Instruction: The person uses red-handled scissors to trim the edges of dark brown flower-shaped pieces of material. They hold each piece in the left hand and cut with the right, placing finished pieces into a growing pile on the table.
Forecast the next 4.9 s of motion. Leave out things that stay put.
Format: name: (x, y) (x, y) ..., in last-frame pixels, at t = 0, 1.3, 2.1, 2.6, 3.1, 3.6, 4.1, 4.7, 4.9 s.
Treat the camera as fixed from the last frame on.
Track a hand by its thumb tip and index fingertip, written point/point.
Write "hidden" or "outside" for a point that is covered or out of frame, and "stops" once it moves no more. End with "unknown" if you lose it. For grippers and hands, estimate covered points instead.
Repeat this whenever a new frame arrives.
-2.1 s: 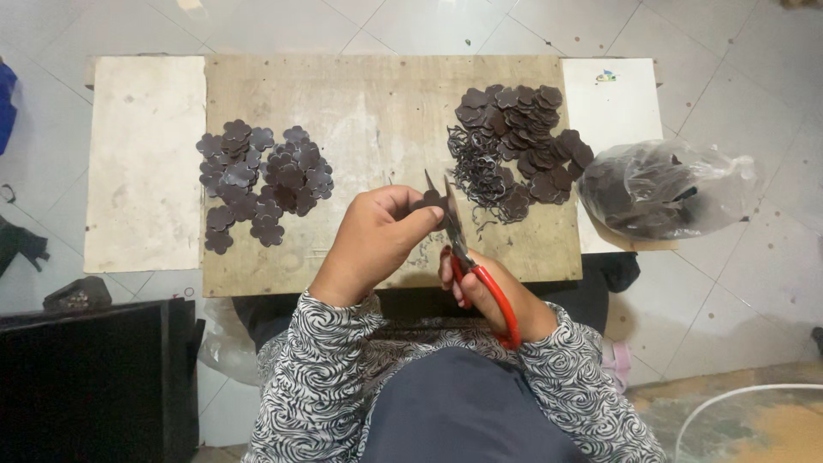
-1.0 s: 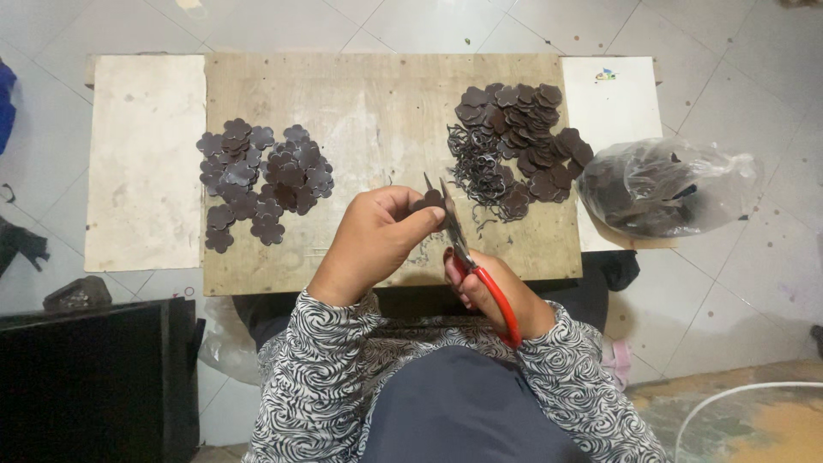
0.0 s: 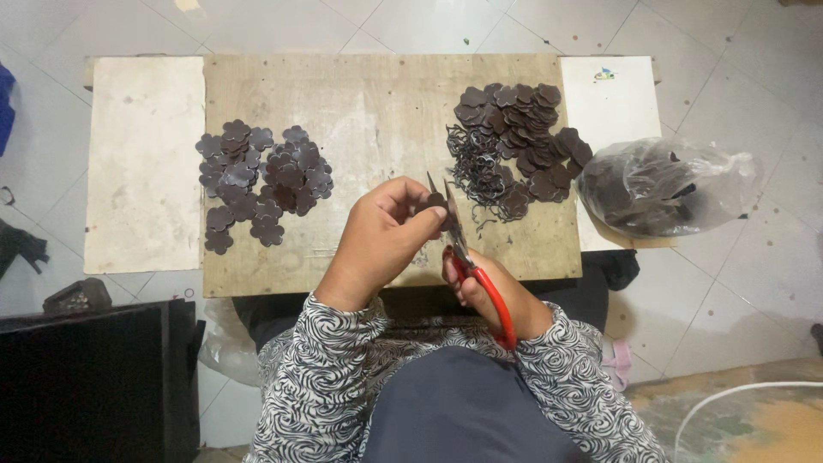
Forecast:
dark brown flower-shaped piece: (433, 208) (445, 209) (452, 213) (461, 220) (456, 216) (456, 220) (453, 219) (445, 218) (445, 217)
left hand: (441, 209)/(439, 209) (450, 213)/(452, 209) (453, 214)/(453, 210) (454, 216)/(456, 219) (450, 213)/(450, 209) (452, 214)/(453, 215) (450, 211)/(449, 213) (442, 205)/(441, 209) (440, 204)/(443, 207)
right hand: (469, 284)/(453, 284) (476, 283)/(456, 279) (485, 275)/(459, 281) (492, 288)/(455, 289) (478, 270)/(457, 277) (479, 273)/(456, 275) (472, 268)/(460, 279) stops

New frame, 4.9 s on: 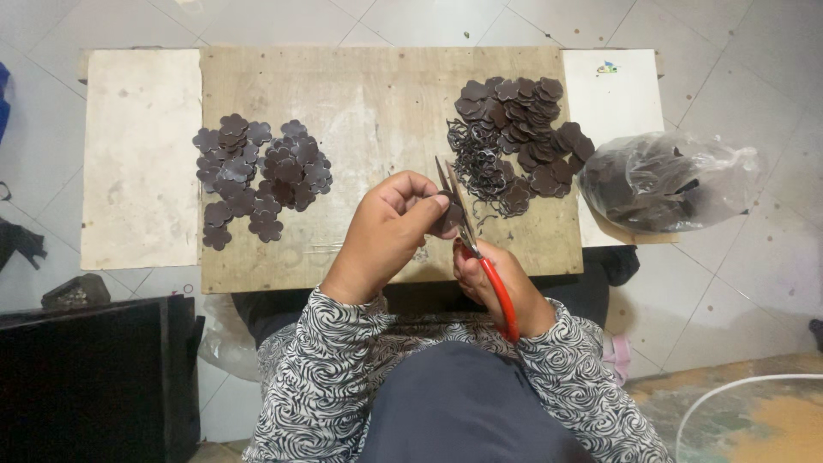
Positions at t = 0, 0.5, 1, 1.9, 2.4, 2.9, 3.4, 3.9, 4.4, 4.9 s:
red-handled scissors: (476, 253) (482, 240) (513, 223) (535, 214) stops
dark brown flower-shaped piece: (445, 212) (437, 198) (331, 181) hidden hidden hidden hidden hidden hidden hidden
dark brown rough-cut piece: hidden hidden hidden hidden hidden (502, 177) (496, 168) (481, 164) (498, 181) (490, 183)
left hand: (440, 200)/(443, 202) (436, 197)/(442, 186) (337, 177)/(330, 166) (476, 196)/(451, 149) (486, 186)/(479, 161) (491, 188)/(491, 172) (496, 167)/(492, 154) (467, 166)/(469, 156) (477, 191)/(482, 197) (470, 190)/(475, 199)
right hand: (471, 261)/(460, 275) (480, 244)/(470, 269) (513, 222)/(497, 245) (522, 200)/(513, 220) (516, 199)/(509, 223) (515, 200)/(512, 217) (513, 195)/(507, 218) (515, 194)/(509, 216) (514, 191)/(508, 215) (512, 192)/(492, 208)

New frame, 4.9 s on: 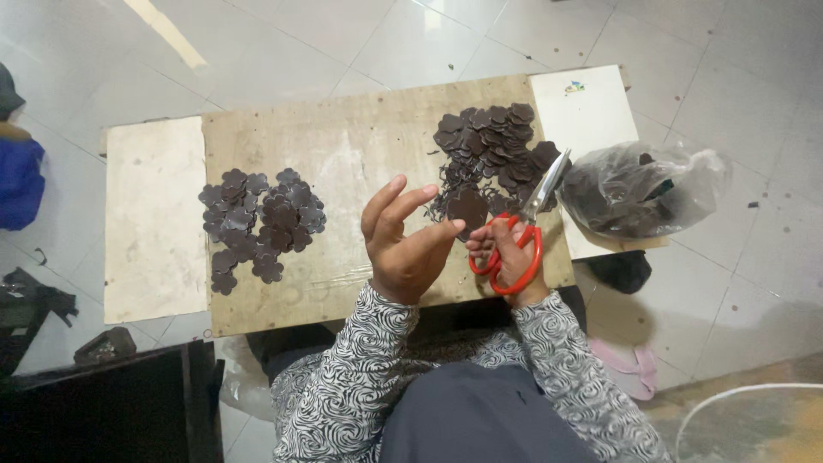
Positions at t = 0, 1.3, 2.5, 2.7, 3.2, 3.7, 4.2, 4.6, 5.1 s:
red-handled scissors: (519, 225) (478, 266) (477, 266) (478, 266) (477, 264) (476, 262) (472, 261) stops
dark brown rough-cut piece: (467, 208) (440, 194) (452, 201) (452, 200) (444, 196) (440, 194) (435, 192) (439, 197) (439, 199)
left hand: (450, 217)/(454, 224) (438, 200)/(436, 198) (449, 207)/(448, 208) (450, 206)/(449, 207) (442, 204)/(442, 204) (438, 203)/(436, 204) (431, 201)/(428, 199) (437, 208)/(427, 203) (437, 211)/(428, 206)
right hand: (498, 213)/(482, 229) (447, 283)/(447, 273) (470, 267)/(442, 268) (469, 266)/(441, 274) (471, 266)/(453, 281) (470, 268)/(456, 284) (468, 269)/(460, 289) (468, 274)/(456, 288) (470, 278)/(459, 290)

